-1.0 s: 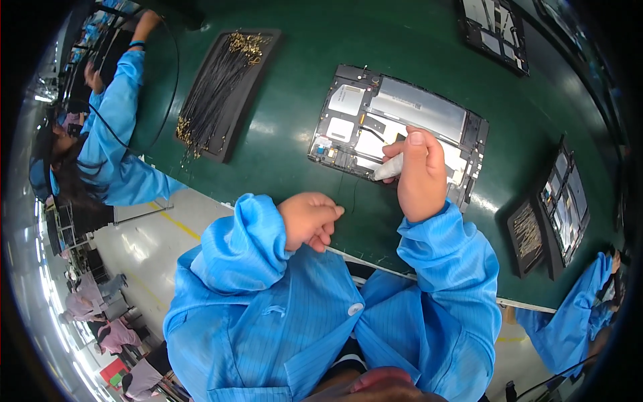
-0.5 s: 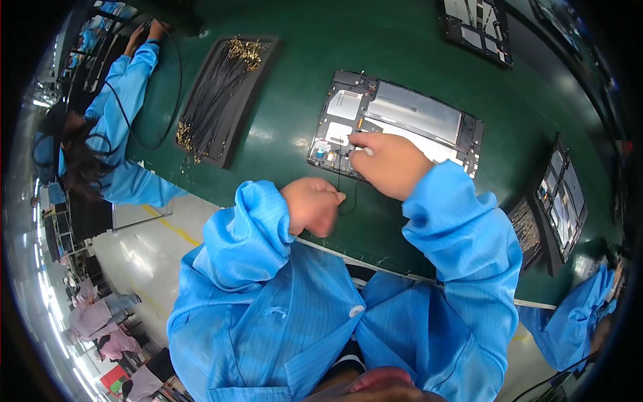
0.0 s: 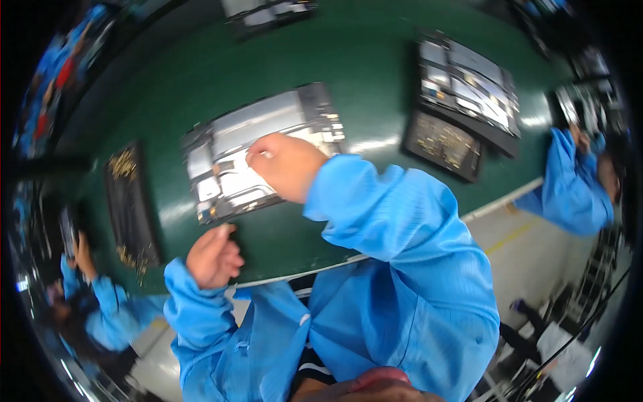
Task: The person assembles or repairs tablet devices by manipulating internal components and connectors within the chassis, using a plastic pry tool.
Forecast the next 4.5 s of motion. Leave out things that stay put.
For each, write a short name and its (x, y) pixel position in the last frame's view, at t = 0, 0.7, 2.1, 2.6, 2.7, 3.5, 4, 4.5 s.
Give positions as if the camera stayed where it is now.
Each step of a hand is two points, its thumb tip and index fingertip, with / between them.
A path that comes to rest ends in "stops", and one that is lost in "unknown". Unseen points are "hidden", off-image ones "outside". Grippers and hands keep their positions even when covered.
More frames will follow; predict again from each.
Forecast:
open tablet chassis: (263, 151) (263, 151) (263, 151) (263, 151) (263, 151) (250, 127) outside outside
white plastic pry tool: (266, 155) hidden (320, 177) (352, 193) (357, 196) (395, 217) (393, 221) (391, 223)
open tablet chassis: (269, 10) (269, 10) (269, 10) (269, 10) (269, 10) (269, 10) (168, 42) (160, 50)
left hand: (223, 227)/(236, 232) (221, 223)/(235, 228) (293, 199)/(292, 191) (285, 202)/(285, 195) (268, 192)/(268, 186) (185, 159)/(201, 147) (156, 46)/(165, 66) (149, 63)/(156, 60)
right hand: (254, 160)/(261, 156) (465, 158)/(467, 160) (336, 155)/(327, 141) (279, 194)/(282, 181) (298, 171)/(300, 165) (401, 179)/(397, 176) (403, 204)/(404, 186) (404, 210)/(410, 189)

